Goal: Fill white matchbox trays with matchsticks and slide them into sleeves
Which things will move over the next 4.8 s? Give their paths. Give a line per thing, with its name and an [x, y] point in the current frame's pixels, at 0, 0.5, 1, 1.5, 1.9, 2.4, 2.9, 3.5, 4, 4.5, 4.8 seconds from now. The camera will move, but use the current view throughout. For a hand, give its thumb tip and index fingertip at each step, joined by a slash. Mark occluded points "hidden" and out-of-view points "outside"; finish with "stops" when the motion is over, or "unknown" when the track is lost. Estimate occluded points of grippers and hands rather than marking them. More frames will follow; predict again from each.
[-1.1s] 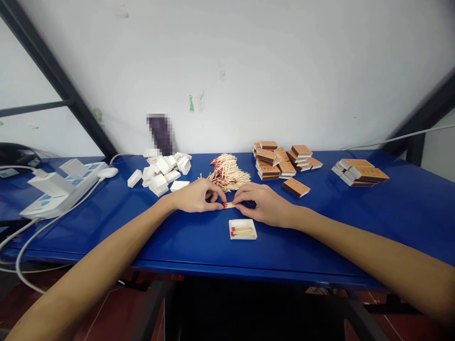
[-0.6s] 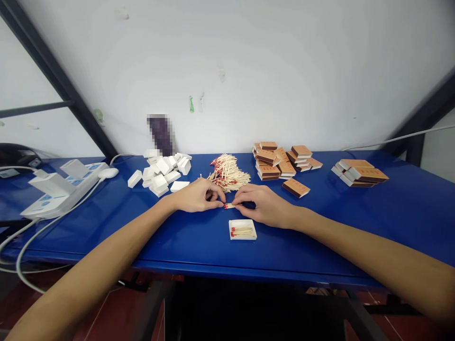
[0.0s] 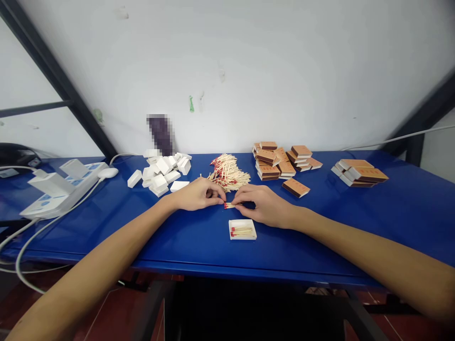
left hand: [224, 203]/[225, 204] [228, 207]/[225, 205] [213, 193]/[215, 191] [215, 193]/[215, 193] [223, 199]/[223, 199] [214, 198]/[219, 198] [220, 202]/[223, 203] [222, 204]/[224, 204] [224, 202]/[224, 202] [229, 212]/[228, 202] [230, 216]/[229, 204]
right hand: [236, 206]/[230, 209] [237, 206]/[231, 209] [239, 212]/[233, 214] [237, 196]/[226, 195] [236, 197]/[233, 199] [238, 197]/[238, 202] [237, 200]/[233, 203] [239, 200]/[235, 202] [239, 200]/[235, 203] [240, 207]/[239, 211] [238, 214]/[238, 214]

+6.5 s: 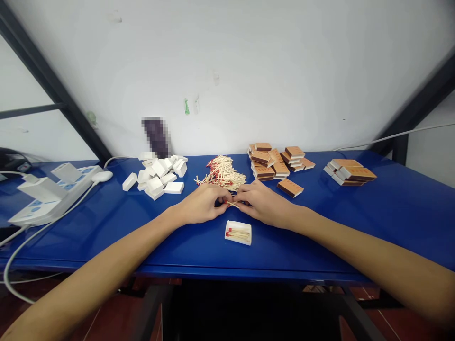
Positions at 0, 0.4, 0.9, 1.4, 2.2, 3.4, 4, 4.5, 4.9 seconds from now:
white matchbox tray: [238, 233] [238, 233] [239, 233] [240, 231] [238, 224] [238, 228] [235, 221] stops
small bunch of red-tipped matchsticks: [232, 204] [234, 202] [238, 202] [241, 202] [237, 221] hidden hidden hidden hidden
left hand: [226, 205]/[232, 206] [228, 204]/[231, 207] [235, 228]/[236, 228] [234, 247]/[222, 225] [237, 239]/[225, 220] [240, 239]/[253, 222] [240, 234]/[246, 216] [231, 236]/[222, 215] [237, 235]/[222, 216]
right hand: [234, 204]/[234, 208] [234, 203]/[233, 205] [238, 198]/[238, 204] [246, 203]/[247, 206] [240, 219]/[243, 225] [242, 202]/[242, 205] [247, 199]/[250, 202] [240, 219]/[244, 221] [234, 221]/[233, 223]

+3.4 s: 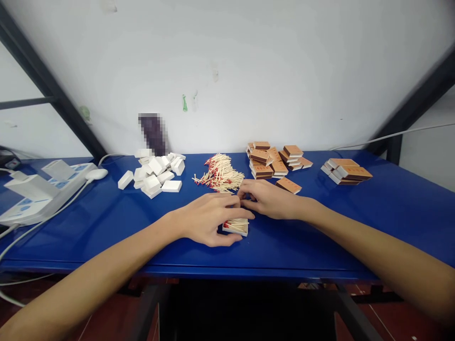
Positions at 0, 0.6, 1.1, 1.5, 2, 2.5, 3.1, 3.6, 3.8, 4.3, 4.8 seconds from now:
left hand: [239, 238]/[252, 221] [239, 232]/[245, 214] [229, 235]/[220, 213] [235, 234]/[221, 215] [211, 184]/[211, 191] [214, 192]/[218, 191] [212, 192]/[218, 191] [212, 194]/[217, 195] [215, 196]/[220, 197] [216, 199]/[223, 201] [217, 186]/[215, 192]
right hand: [241, 201]/[241, 204] [246, 198]/[248, 201] [239, 218]/[243, 220] [233, 220]/[232, 222] [238, 232]/[242, 224] [239, 196]/[228, 193] [237, 196]/[226, 193] [237, 195]/[226, 191] [234, 198]/[231, 198] [234, 200]/[235, 202] [235, 200]/[235, 203]

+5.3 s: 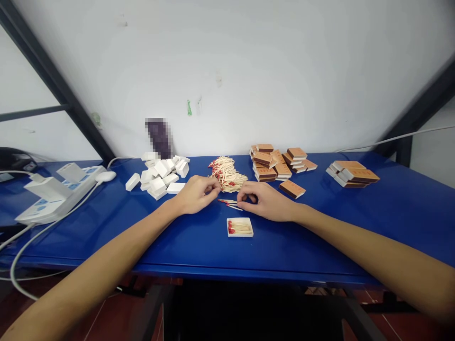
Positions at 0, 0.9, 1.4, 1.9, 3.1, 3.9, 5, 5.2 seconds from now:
left hand: [218, 190]/[216, 196] [213, 203]/[218, 201] [217, 202]/[221, 203] [220, 200]/[226, 201] [213, 192]/[217, 192] [215, 189]/[214, 191] [210, 196]/[210, 199] [210, 198]/[208, 200]
right hand: [239, 203]/[240, 207] [238, 202]/[237, 203] [238, 203]/[240, 206] [238, 204]/[239, 203] [239, 197]/[231, 197] stops

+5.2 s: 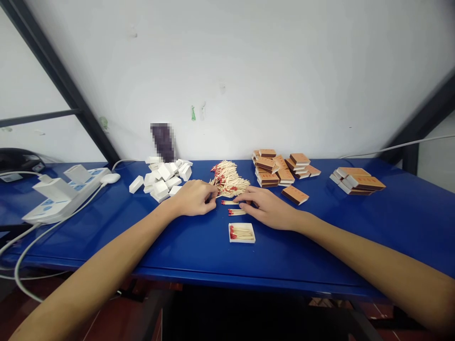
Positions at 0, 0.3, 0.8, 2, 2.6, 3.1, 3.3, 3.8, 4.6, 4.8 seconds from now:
left hand: [212, 202]/[210, 204] [215, 200]/[214, 202] [216, 199]/[220, 201] [217, 205]/[229, 204] [224, 209]/[234, 209] [234, 215]/[235, 212] [236, 217]/[235, 213] [233, 213]/[233, 215] [229, 212]/[232, 215] [229, 212]/[231, 214]
right hand: [241, 205]/[233, 204] [241, 204]/[233, 206] [240, 205]/[233, 206] [241, 205]/[234, 207] [239, 216]/[236, 207] [238, 213]/[238, 212] stops

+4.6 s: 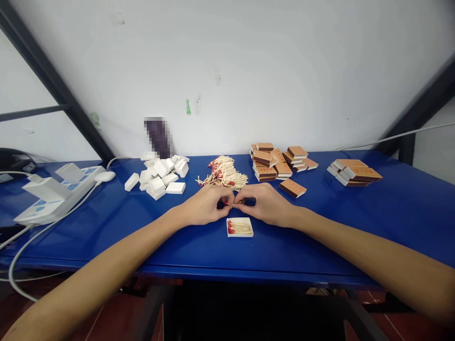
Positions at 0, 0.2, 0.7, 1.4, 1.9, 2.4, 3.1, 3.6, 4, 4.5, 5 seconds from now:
white matchbox tray: [240, 227] [240, 227] [240, 227] [240, 227] [240, 227] [240, 227] [236, 224] stops
small bunch of red-tipped matchsticks: [235, 206] [234, 205] [233, 204] [234, 203] [238, 221] [236, 224] [236, 222] hidden hidden hidden hidden
left hand: [227, 207]/[230, 210] [226, 207]/[229, 209] [226, 208]/[228, 208] [226, 206]/[227, 206] [234, 228]/[232, 225] [223, 219]/[228, 217] [230, 235]/[229, 220] [225, 230]/[226, 216] [228, 229]/[225, 215] [231, 231]/[225, 215] [229, 210]/[220, 208]
right hand: [236, 205]/[234, 207] [237, 205]/[235, 208] [237, 205]/[236, 207] [237, 203]/[237, 206] [242, 224]/[244, 226] [243, 223]/[243, 228] [241, 223]/[240, 225] [244, 215]/[245, 213] [241, 216]/[243, 218] [243, 216]/[242, 213] [244, 226]/[238, 216]

